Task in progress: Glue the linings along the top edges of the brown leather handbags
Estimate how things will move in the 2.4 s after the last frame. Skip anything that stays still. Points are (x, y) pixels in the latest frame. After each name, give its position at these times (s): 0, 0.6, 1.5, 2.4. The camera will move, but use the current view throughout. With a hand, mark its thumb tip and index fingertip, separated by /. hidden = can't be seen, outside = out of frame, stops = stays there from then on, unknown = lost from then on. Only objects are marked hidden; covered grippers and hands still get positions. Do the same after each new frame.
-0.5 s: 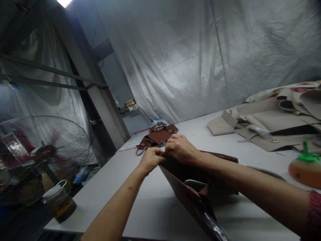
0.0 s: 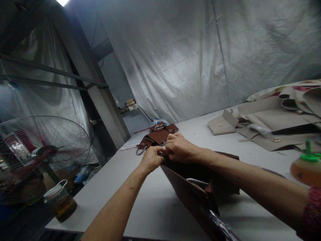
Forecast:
left hand: (164, 161)/(169, 157) (167, 157)/(170, 159) (168, 155)/(169, 155) (165, 151)/(166, 155)
right hand: (171, 154)/(169, 156) (169, 151)/(168, 154) (173, 152)/(172, 153) (202, 148)/(195, 150)

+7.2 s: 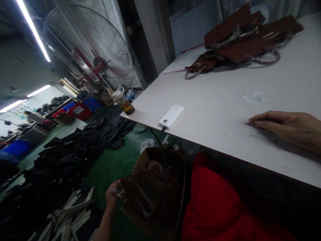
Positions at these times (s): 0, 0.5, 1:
brown leather handbag: (143, 194) (133, 165) (88, 28)
right hand: (252, 123)/(250, 124) (261, 122)/(251, 122) outside/(305, 88)

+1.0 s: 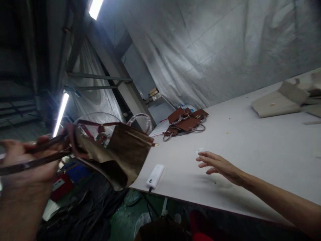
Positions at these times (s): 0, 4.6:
brown leather handbag: (113, 153) (222, 168)
left hand: (26, 137)/(49, 142) (206, 153)/(206, 151)
right hand: (200, 156)/(197, 155) (285, 173)/(270, 171)

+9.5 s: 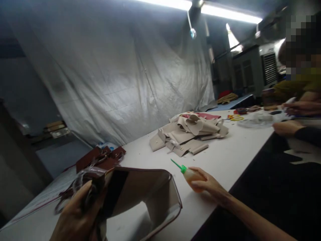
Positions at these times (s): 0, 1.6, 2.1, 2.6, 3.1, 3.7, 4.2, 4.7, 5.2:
brown leather handbag: (135, 201) (168, 231) (170, 237) outside outside outside stops
glue bottle with green nozzle: (193, 177) (222, 185) (208, 183) (205, 187) (205, 186) (205, 188) (207, 192) (207, 197) (204, 184)
left hand: (104, 188)/(102, 187) (172, 188)/(174, 189) unknown
right hand: (193, 181)/(190, 170) (218, 180)/(218, 175) (205, 181)/(206, 177) (201, 189)/(202, 185) (201, 190)/(203, 190) (203, 193)/(204, 193) (207, 198)/(207, 197) (208, 201)/(209, 201) (203, 189)/(202, 187)

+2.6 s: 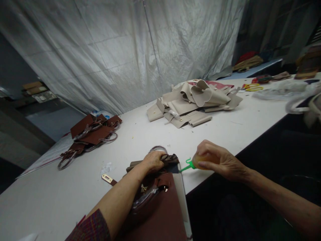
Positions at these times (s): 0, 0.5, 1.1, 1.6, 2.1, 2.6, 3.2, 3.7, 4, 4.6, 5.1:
brown leather handbag: (160, 201) (159, 202) (159, 203) (159, 205) (159, 204) (158, 204) (159, 205) (159, 206) (158, 208) (158, 212) (156, 214)
glue bottle with green nozzle: (204, 161) (204, 160) (204, 162) (205, 167) (204, 171) (203, 158) (203, 159) (206, 169) (208, 175) (213, 189) (216, 198)
right hand: (198, 162)/(200, 159) (198, 164)/(200, 164) (200, 167)/(201, 166) (204, 172)/(204, 171) (205, 175)/(206, 175) (200, 162)/(199, 160) (200, 162)/(200, 161) (204, 173)/(206, 172) (210, 182)/(212, 183) (216, 195)/(219, 199) (221, 207)/(222, 209)

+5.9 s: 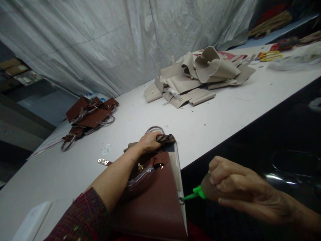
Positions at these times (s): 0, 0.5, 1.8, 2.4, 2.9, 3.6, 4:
brown leather handbag: (150, 187) (149, 187) (139, 172) (138, 165) (136, 158) (135, 163) (135, 163)
glue bottle with green nozzle: (215, 189) (216, 184) (210, 149) (200, 135) (198, 131) (195, 135) (193, 134)
left hand: (162, 144)/(162, 144) (160, 145)/(162, 143) (144, 147)/(151, 143) (144, 140)/(152, 138) (143, 134)/(153, 132) (144, 138)/(154, 137) (144, 139)/(152, 139)
right hand: (218, 192)/(223, 198) (216, 193)/(204, 168) (207, 155)/(206, 142) (195, 139)/(193, 132) (194, 135)/(187, 130) (193, 138)/(186, 134) (192, 139)/(181, 140)

